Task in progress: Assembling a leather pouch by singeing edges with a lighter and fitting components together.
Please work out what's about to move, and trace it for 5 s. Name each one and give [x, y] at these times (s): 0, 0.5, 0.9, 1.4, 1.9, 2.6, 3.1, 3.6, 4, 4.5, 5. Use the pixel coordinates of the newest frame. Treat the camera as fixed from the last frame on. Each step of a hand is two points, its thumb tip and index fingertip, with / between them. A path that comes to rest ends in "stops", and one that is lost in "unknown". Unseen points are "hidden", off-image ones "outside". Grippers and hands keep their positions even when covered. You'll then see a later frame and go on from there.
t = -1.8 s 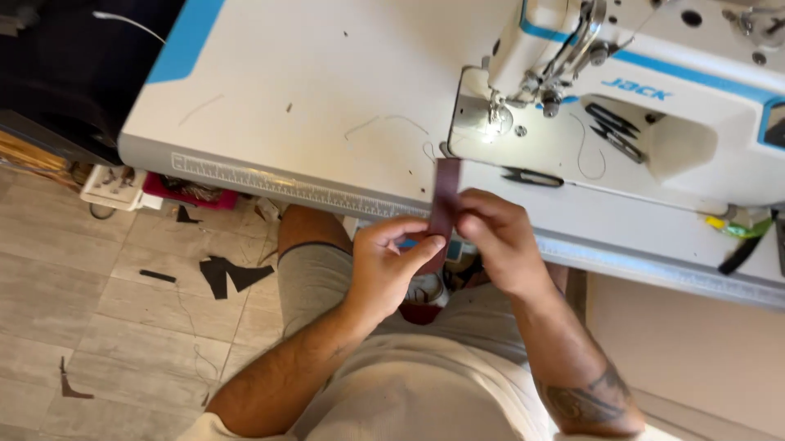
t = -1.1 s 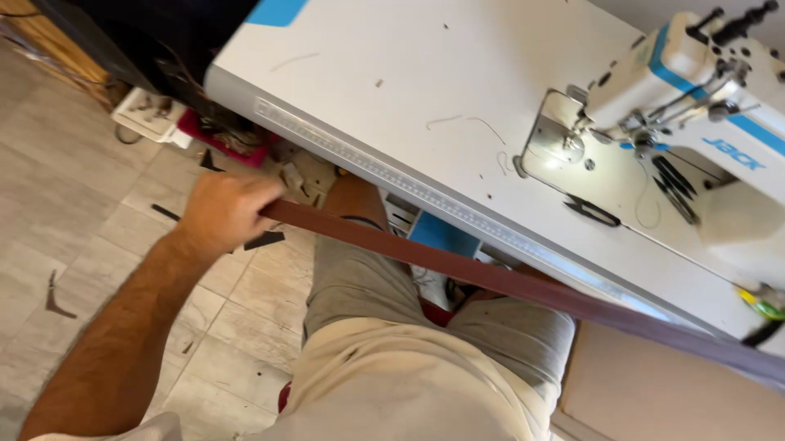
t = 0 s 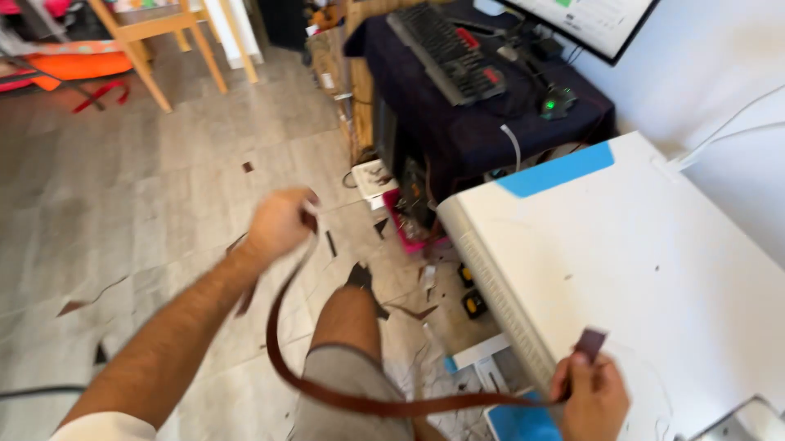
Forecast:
long brown leather strap: [321, 392] [298, 309] [163, 189] outside outside outside outside outside outside outside outside
left hand: [300, 224]/[316, 208] [310, 266]/[319, 242] [120, 136]/[131, 132] outside outside outside outside unknown

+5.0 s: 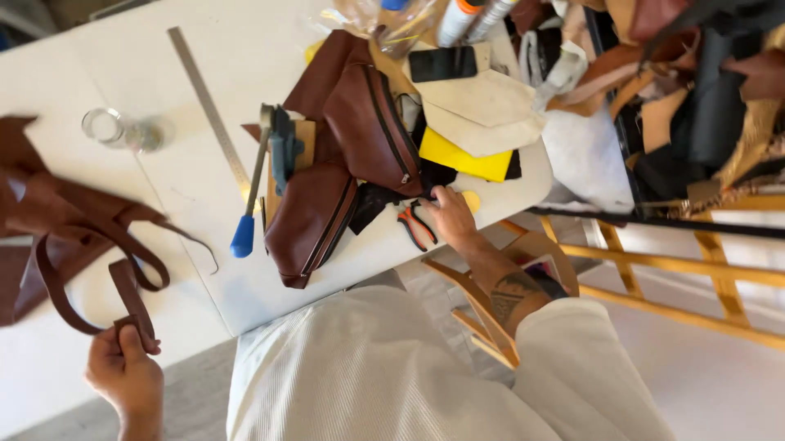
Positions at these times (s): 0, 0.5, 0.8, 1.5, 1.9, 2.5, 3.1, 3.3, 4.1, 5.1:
long brown leather strap: [92, 251] [59, 263] [81, 298] outside outside outside outside outside outside outside
black and red torch lighter: hidden hidden [431, 202] [162, 346] outside outside outside outside outside outside
left hand: [125, 333]/[138, 336] [114, 359]/[125, 356] [108, 350]/[104, 336] outside outside outside outside outside outside outside
right hand: [426, 204]/[432, 199] [429, 209]/[417, 202] [437, 212]/[429, 201] [158, 341]/[167, 346] outside outside outside outside outside outside

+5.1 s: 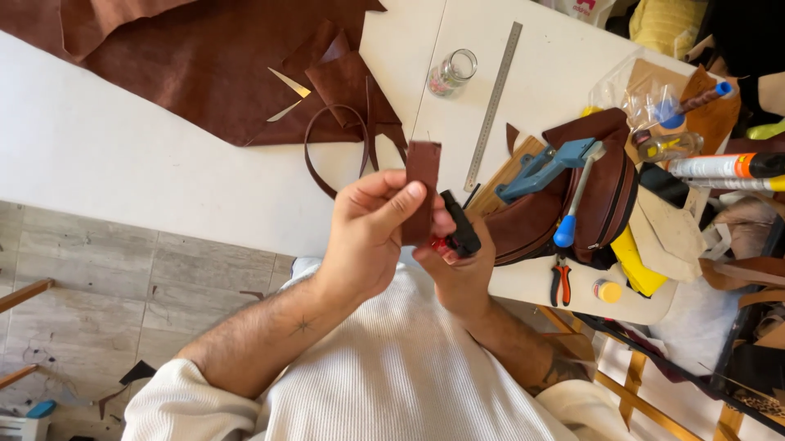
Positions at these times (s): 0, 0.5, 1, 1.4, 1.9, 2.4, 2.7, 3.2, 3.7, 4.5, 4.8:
long brown leather strap: [421, 178] [406, 167] [418, 192] [419, 197] [426, 206] [422, 170] [436, 173] [428, 184] [430, 183] [421, 203] [408, 179]
black and red torch lighter: [459, 228] [475, 242] [444, 264] [455, 257] [491, 209] [474, 239] [492, 216] [455, 240] [454, 249] [478, 220] [446, 231]
left hand: [424, 180]/[429, 178] [399, 173]/[420, 178] [402, 186]/[427, 179] [406, 185]/[430, 170] [408, 199]/[431, 182] [397, 172]/[410, 144] [416, 213]/[422, 172] [404, 203]/[412, 168] [402, 204]/[413, 170] [414, 214]/[421, 175] [385, 194]/[396, 163]
right hand: [424, 245]/[449, 232] [465, 272]/[453, 244] [447, 293]/[436, 261] [463, 286]/[450, 257] [497, 237]/[475, 225] [409, 253]/[449, 248] [434, 225]/[462, 228] [455, 263]/[442, 240] [468, 272]/[451, 239] [422, 232]/[446, 233] [451, 258]/[435, 247]

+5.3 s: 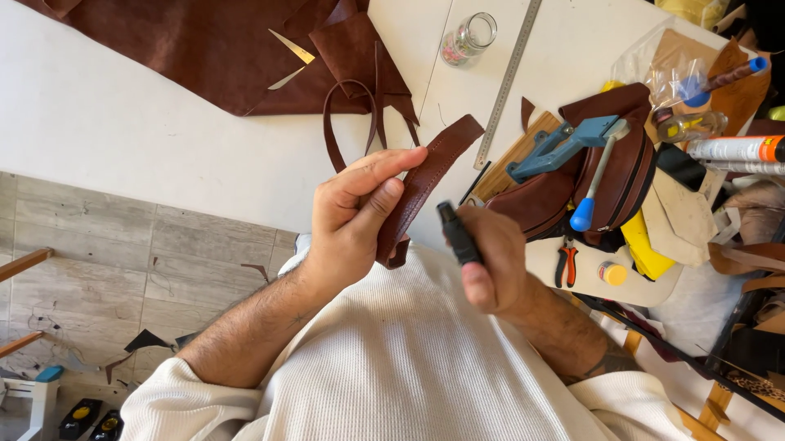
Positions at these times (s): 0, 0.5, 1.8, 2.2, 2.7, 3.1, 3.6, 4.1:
long brown leather strap: [423, 184] [437, 166] [417, 174] [402, 180] [423, 178] [410, 181] [369, 152] [322, 156]
black and red torch lighter: [459, 235] [493, 222] [448, 229] [441, 233] [472, 214] [467, 222] [505, 199] [472, 204]
left hand: [395, 172]/[407, 139] [407, 173]/[408, 118] [397, 184]/[409, 150] [391, 155]/[393, 118] [420, 198]/[420, 140] [398, 183]/[405, 137] [358, 155]/[346, 100] [301, 111]/[273, 69]
right hand: [464, 267]/[446, 238] [429, 235]/[460, 235] [455, 263]/[439, 237] [403, 257]/[425, 243] [417, 227]/[445, 233] [483, 252]/[448, 235] [526, 218]/[483, 210] [461, 210]/[460, 219]

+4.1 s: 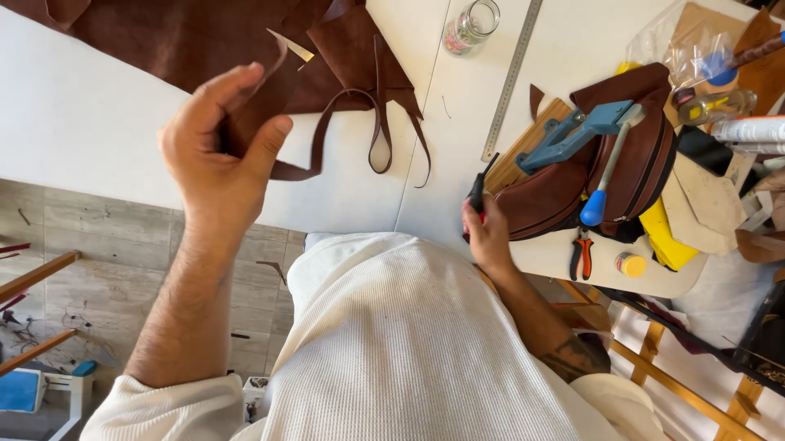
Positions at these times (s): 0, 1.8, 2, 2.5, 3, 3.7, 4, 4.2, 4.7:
long brown leather strap: [313, 159] [210, 273] [203, 249] [246, 227] [108, 62] [221, 71] [310, 117] [288, 101] [254, 99]
black and red torch lighter: [477, 198] [448, 195] stops
brown leather zip pouch: [540, 201] [540, 201] [540, 201] [540, 201] [540, 201] [540, 201] [540, 201] [540, 201] [513, 207]
right hand: [466, 205]/[465, 214] [480, 134]/[466, 127] [493, 131]/[483, 125] [483, 95]/[468, 96] [374, 95]/[372, 86] [348, 161]/[342, 168] [444, 207]/[437, 215] [509, 234]/[502, 243] [520, 227]/[514, 235]

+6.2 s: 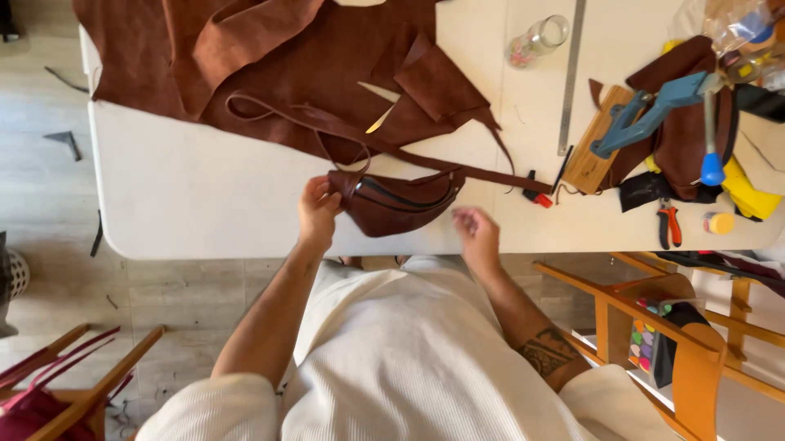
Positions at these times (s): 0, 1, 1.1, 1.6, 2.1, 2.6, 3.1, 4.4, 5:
brown leather zip pouch: [395, 202] [398, 219] [398, 218] [434, 205] [432, 175] [434, 187] [417, 183] [421, 239] [422, 245]
left hand: [338, 197]/[331, 181] [339, 223]/[314, 200] [339, 224]/[313, 199] [400, 192]/[392, 173] [407, 125]/[407, 138] [431, 172]/[405, 155] [381, 168]/[383, 171] [413, 207]/[426, 190] [435, 198]/[431, 204]
right hand: [454, 221]/[456, 213] [452, 191]/[452, 192] [452, 186]/[447, 196] [453, 183]/[455, 183] [442, 217]/[441, 222] [436, 207]/[437, 212] [394, 250]/[402, 255] [435, 226]/[436, 224] [438, 247]/[435, 217]

